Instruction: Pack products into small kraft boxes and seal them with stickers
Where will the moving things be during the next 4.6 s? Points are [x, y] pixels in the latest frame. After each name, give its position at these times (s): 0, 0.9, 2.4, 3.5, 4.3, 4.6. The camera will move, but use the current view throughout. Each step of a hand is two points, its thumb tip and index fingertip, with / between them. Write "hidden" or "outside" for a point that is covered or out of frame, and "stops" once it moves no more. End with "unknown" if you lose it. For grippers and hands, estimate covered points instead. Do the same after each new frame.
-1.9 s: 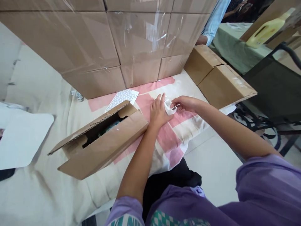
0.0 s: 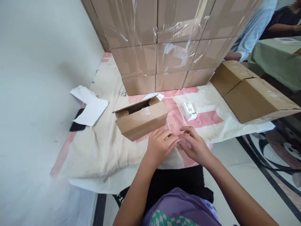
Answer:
small kraft box with dark scribble: [142, 118] [142, 116] [139, 114] [127, 115] stops
white sticker sheet: [154, 96] [154, 96] [152, 100] [162, 100] [166, 101] [166, 101]
strip of clear tape: [179, 137] [144, 109] [135, 108] stops
left hand: [178, 138]/[176, 139] [143, 109]/[141, 116] [139, 125]/[138, 109] [166, 102]/[163, 98] [165, 103]/[166, 101] [164, 104]/[164, 102]
right hand: [179, 142]/[177, 139] [152, 107]/[144, 105] [160, 102]/[160, 94] [164, 99]/[161, 91] [166, 99]/[162, 88] [168, 97]/[167, 87]

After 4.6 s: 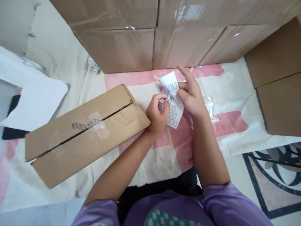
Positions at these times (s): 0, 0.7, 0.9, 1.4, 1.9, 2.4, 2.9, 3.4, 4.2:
small kraft box with dark scribble: [87, 135] [87, 135] [87, 135] [98, 126] [101, 125] [99, 127] [98, 126] [99, 126] [101, 127]
white sticker sheet: [171, 97] [162, 83] [175, 93] stops
small white sticker: [170, 96] [169, 91] [171, 86] [130, 115] [130, 116] [131, 116] [129, 115] [129, 116] [130, 119]
left hand: [167, 100]/[168, 98] [164, 99]/[162, 96] [191, 125]/[194, 121] [100, 107]/[98, 96] [101, 108]/[98, 97] [102, 108]/[98, 98] [104, 105]/[100, 96] [102, 107]/[99, 97] [101, 111]/[96, 98]
right hand: [175, 88]/[176, 65] [168, 90]/[169, 92] [169, 86]/[168, 88] [135, 115]/[128, 113] [133, 115]/[128, 117] [135, 117]/[132, 122] [132, 118]/[131, 121] [139, 108]/[134, 110] [134, 115]/[128, 118]

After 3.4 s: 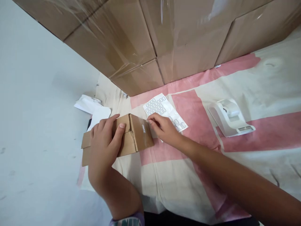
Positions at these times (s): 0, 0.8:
right hand: [150, 121]/[148, 123] [146, 127]/[143, 130]

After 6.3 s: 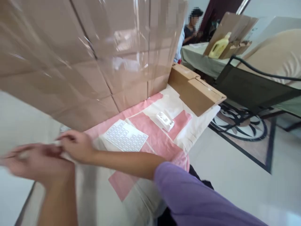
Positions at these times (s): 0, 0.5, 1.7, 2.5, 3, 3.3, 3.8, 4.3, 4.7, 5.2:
small plain kraft box: hidden hidden [43, 88] outside hidden [104, 222] [106, 172] [106, 176] [106, 180] [130, 177]
red snack packet: hidden hidden [6, 120] outside outside outside outside outside outside outside
right hand: [67, 137]/[66, 146] [53, 147]/[50, 150] [5, 122]/[11, 115] outside unknown

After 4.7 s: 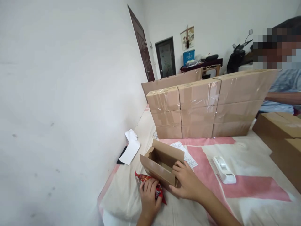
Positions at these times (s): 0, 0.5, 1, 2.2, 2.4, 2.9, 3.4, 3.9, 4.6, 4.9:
small plain kraft box: [162, 163] [171, 170] [173, 170] [172, 180] [171, 181] [176, 181] [179, 183] [182, 183] [186, 184] [186, 169]
red snack packet: [151, 186] [152, 198] [120, 169] [172, 189] [171, 189] [179, 193] hidden hidden hidden hidden
left hand: [157, 192]/[159, 181] [145, 206]/[149, 184] [125, 169]/[116, 156] [165, 197]/[165, 190] [161, 191]/[161, 184] [158, 189]/[161, 187] [161, 185]/[159, 169] [164, 189]/[167, 184] [179, 198]/[179, 176] [178, 180]/[182, 163]
right hand: [170, 185]/[174, 180] [184, 191]/[182, 173] [186, 194]/[191, 182] [187, 196]/[180, 185] [186, 195]/[183, 191] [196, 207]/[194, 196] [204, 188]/[196, 172] [205, 189]/[200, 171] [209, 180]/[205, 161] [233, 163]/[232, 166]

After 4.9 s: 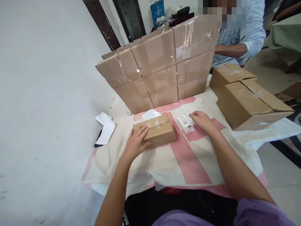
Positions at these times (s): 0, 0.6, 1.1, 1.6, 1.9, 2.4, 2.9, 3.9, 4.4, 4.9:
small plain kraft box: [155, 132] [151, 124] [147, 125] stops
left hand: [148, 142]/[150, 128] [151, 132]/[154, 122] [195, 127]/[186, 113] [193, 124]/[183, 112] [192, 126]/[183, 113] [194, 135]/[192, 131] [205, 153]/[209, 155] [189, 132]/[183, 119] [185, 128]/[185, 126] [178, 132]/[181, 133]
right hand: [190, 116]/[189, 119] [188, 121]/[190, 125] [189, 122]/[192, 125] [192, 125]/[194, 129] [192, 128]/[194, 131] [191, 128]/[193, 131] [189, 128]/[193, 130] [191, 127]/[192, 131] [186, 128]/[185, 131] [183, 126]/[186, 124]

